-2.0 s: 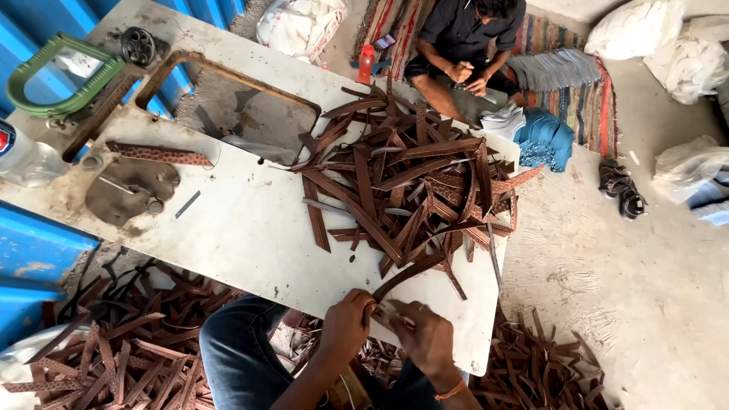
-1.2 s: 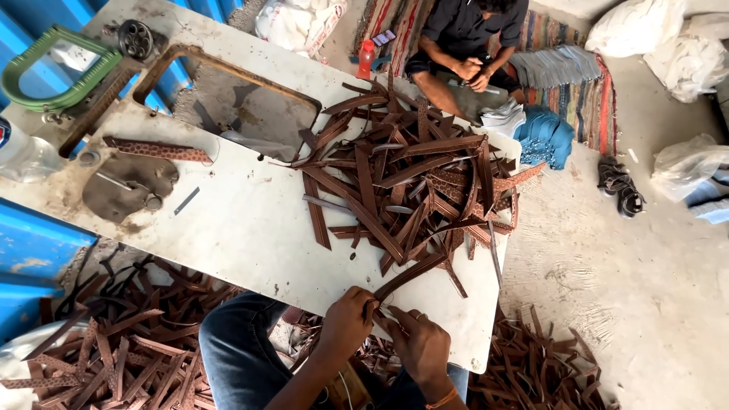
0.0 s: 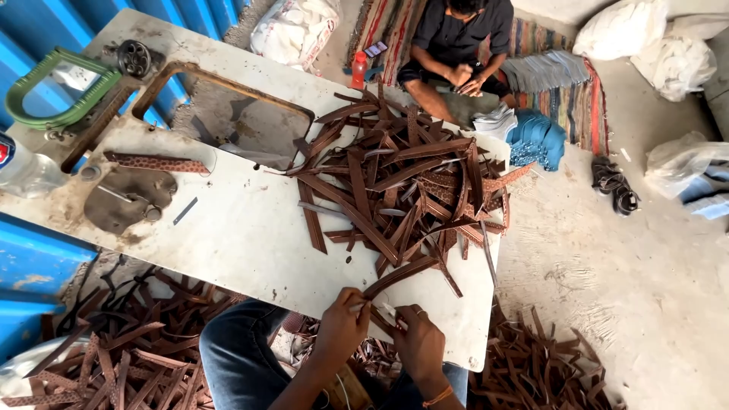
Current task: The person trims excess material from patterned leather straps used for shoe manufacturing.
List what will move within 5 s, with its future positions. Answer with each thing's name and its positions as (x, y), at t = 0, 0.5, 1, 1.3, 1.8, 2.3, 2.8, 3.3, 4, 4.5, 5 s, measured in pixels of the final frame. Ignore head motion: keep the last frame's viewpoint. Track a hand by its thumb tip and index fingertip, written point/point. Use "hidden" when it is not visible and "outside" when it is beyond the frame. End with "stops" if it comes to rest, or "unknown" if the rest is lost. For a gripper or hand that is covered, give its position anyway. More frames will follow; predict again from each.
small red-handled thread snips: (394, 315) (392, 324) (393, 314) (394, 312) (391, 316) (384, 312) (388, 317) (390, 319) (393, 323) (388, 334) (372, 311)
brown V-shaped leather strap: (368, 297) (368, 304) (369, 306) (369, 307) (371, 307) (369, 305) (372, 308) (371, 307) (365, 305) (363, 320) (359, 304)
left hand: (368, 307)/(361, 312) (369, 311)/(362, 315) (365, 306)/(361, 309) (366, 309)/(360, 315) (368, 306)/(360, 323) (371, 310)/(366, 311) (368, 306)/(365, 308) (361, 301)/(362, 304) (350, 298)/(355, 300) (332, 306)/(339, 305) (341, 295)/(341, 301)
right hand: (395, 327)/(398, 312) (403, 328)/(400, 315) (400, 321)/(395, 305) (400, 321)/(397, 306) (391, 317)/(394, 311) (383, 314)/(386, 310) (388, 321)/(390, 313) (389, 321)/(391, 312) (372, 324)/(393, 302) (387, 337)/(384, 325) (372, 318)/(375, 302)

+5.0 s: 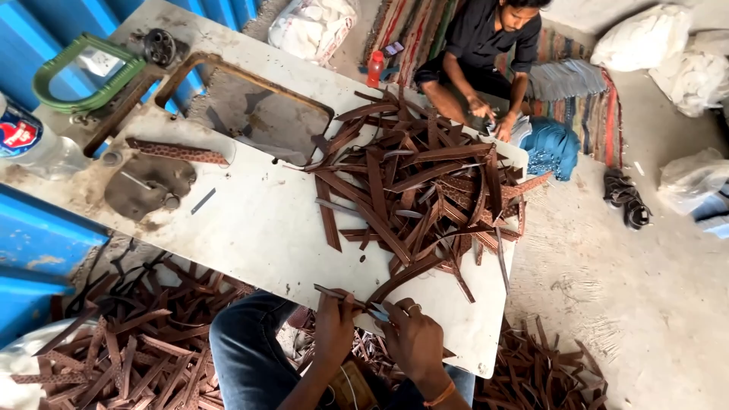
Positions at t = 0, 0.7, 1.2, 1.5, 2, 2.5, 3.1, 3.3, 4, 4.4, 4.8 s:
small red-handled thread snips: (383, 314) (379, 313) (388, 334) (456, 326) (412, 259) (433, 298) (410, 321) (416, 309) (403, 317) (415, 319) (398, 313)
brown V-shaped leather strap: (369, 306) (365, 309) (378, 319) (238, 301) hidden hidden hidden hidden hidden hidden hidden
brown V-shaped leather strap: (408, 260) (408, 260) (408, 260) (408, 260) (404, 263) (403, 318) (375, 309) stops
left hand: (351, 296)/(351, 302) (356, 308)/(351, 303) (354, 311)/(359, 310) (244, 307)/(256, 311) (345, 349)/(343, 340) (391, 320)/(382, 311) (377, 311)/(363, 308) (378, 312)/(372, 297) (374, 306)/(374, 303) (375, 305)/(374, 307) (379, 311)/(377, 306)
right hand: (382, 321)/(386, 305) (379, 318)/(385, 310) (389, 337)/(388, 323) (450, 327)/(454, 316) (426, 259)/(421, 243) (430, 294)/(435, 288) (407, 324)/(409, 307) (415, 313)/(416, 293) (395, 316)/(402, 307) (398, 321)/(405, 295) (399, 318)/(400, 309)

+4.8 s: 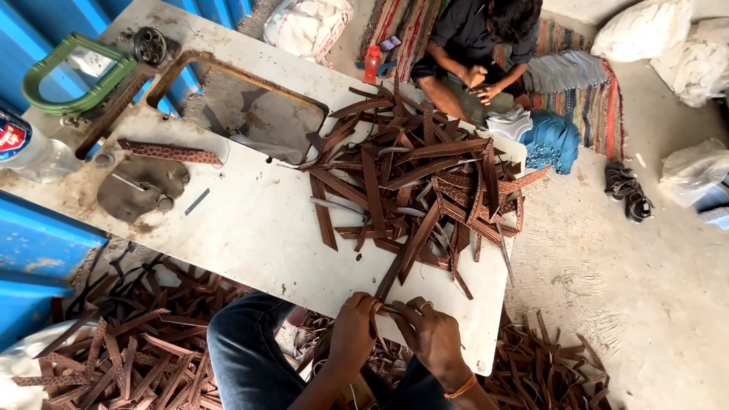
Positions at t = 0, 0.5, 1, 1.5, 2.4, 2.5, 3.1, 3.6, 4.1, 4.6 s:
left hand: (376, 309)/(374, 303) (373, 305)/(370, 306) (374, 306)/(370, 307) (374, 306)/(370, 308) (369, 306)/(370, 302) (371, 306)/(369, 305) (370, 307)/(369, 304) (373, 314)/(371, 302) (363, 305)/(363, 306) (357, 304)/(355, 301)

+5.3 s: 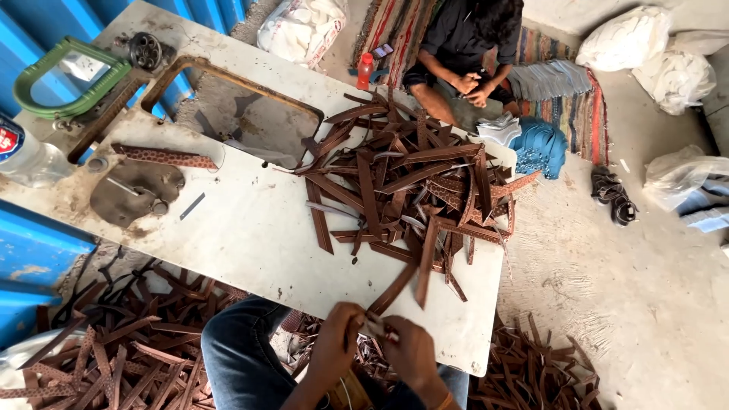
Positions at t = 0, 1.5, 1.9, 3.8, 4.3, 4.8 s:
small red-handled thread snips: (380, 330) (364, 316) (374, 325) (432, 312) (431, 304) (426, 317)
brown V-shaped leather strap: (370, 315) (355, 313) (358, 313) hidden hidden hidden
brown V-shaped leather strap: (435, 219) (435, 219) (435, 219) (441, 265) (438, 260) (410, 282)
left hand: (356, 316)/(358, 317) (341, 312)/(340, 309) (334, 308)/(338, 307) unknown
right hand: (383, 331)/(382, 323) (366, 320)/(372, 315) (371, 330)/(384, 314) (438, 315)/(441, 295) (435, 313)/(440, 289) (423, 305)/(429, 292)

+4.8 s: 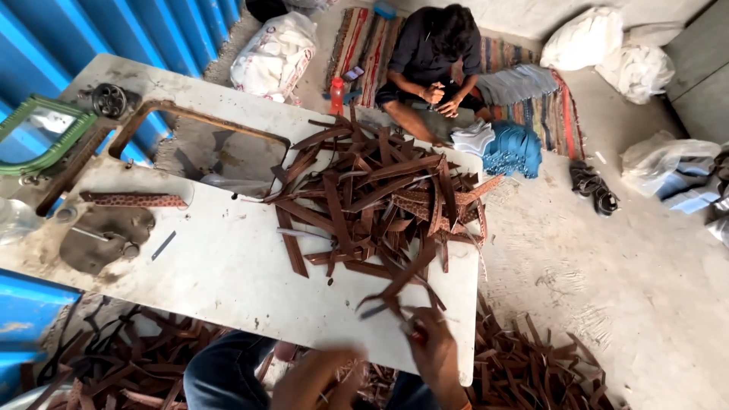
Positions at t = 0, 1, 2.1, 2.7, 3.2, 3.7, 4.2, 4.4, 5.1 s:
small red-handled thread snips: (412, 330) (391, 314) (379, 337) (367, 330) (370, 329) (367, 326) (369, 324) (368, 324) (380, 331)
brown V-shaped leather strap: (388, 296) (344, 318) (349, 322) (350, 323) (349, 322) (349, 322) (351, 321) (351, 321) (357, 325)
left hand: outside/(353, 390) (349, 324)/(339, 311) (350, 322)/(350, 324) (351, 325)/(349, 326) (347, 324)/(345, 324) (347, 324)/(345, 326) (352, 326)/(347, 327) stops
right hand: (408, 318)/(414, 305) (375, 320)/(384, 320) (372, 338)/(375, 322) (368, 331)/(369, 327) (373, 331)/(372, 323) (370, 328)/(371, 324) (363, 329)/(375, 328) (371, 328)/(378, 334) (380, 334)/(377, 328)

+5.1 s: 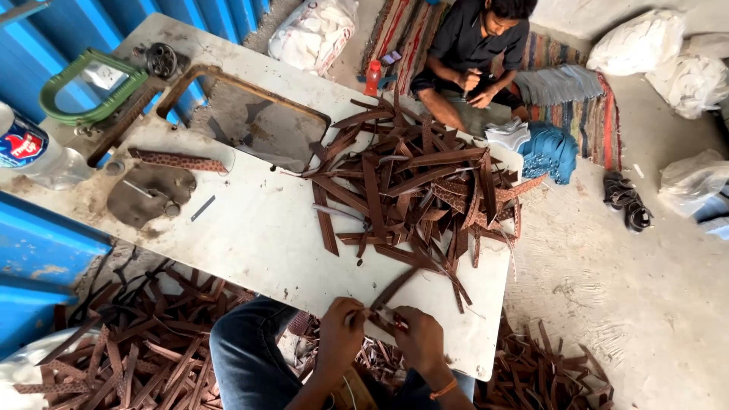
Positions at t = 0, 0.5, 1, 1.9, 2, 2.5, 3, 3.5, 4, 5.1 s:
small red-handled thread snips: (393, 320) (396, 324) (385, 318) (385, 319) (385, 318) (386, 317) (387, 323) (390, 321) (379, 318) (324, 359)
left hand: (367, 313)/(365, 313) (365, 309)/(361, 309) (365, 308)/(359, 310) (359, 303)/(357, 306) (359, 304)/(358, 308) (353, 303)/(355, 306) (354, 307)/(357, 308) (349, 300)/(349, 309) (350, 305)/(350, 307) unknown
right hand: (394, 323)/(390, 317) (387, 321)/(399, 310) (389, 320)/(390, 315) (380, 322)/(384, 313) (378, 323)/(387, 310) (382, 319)/(388, 310) (373, 326)/(383, 316) (378, 326)/(392, 307) (372, 324)/(385, 315) (312, 372)/(309, 342)

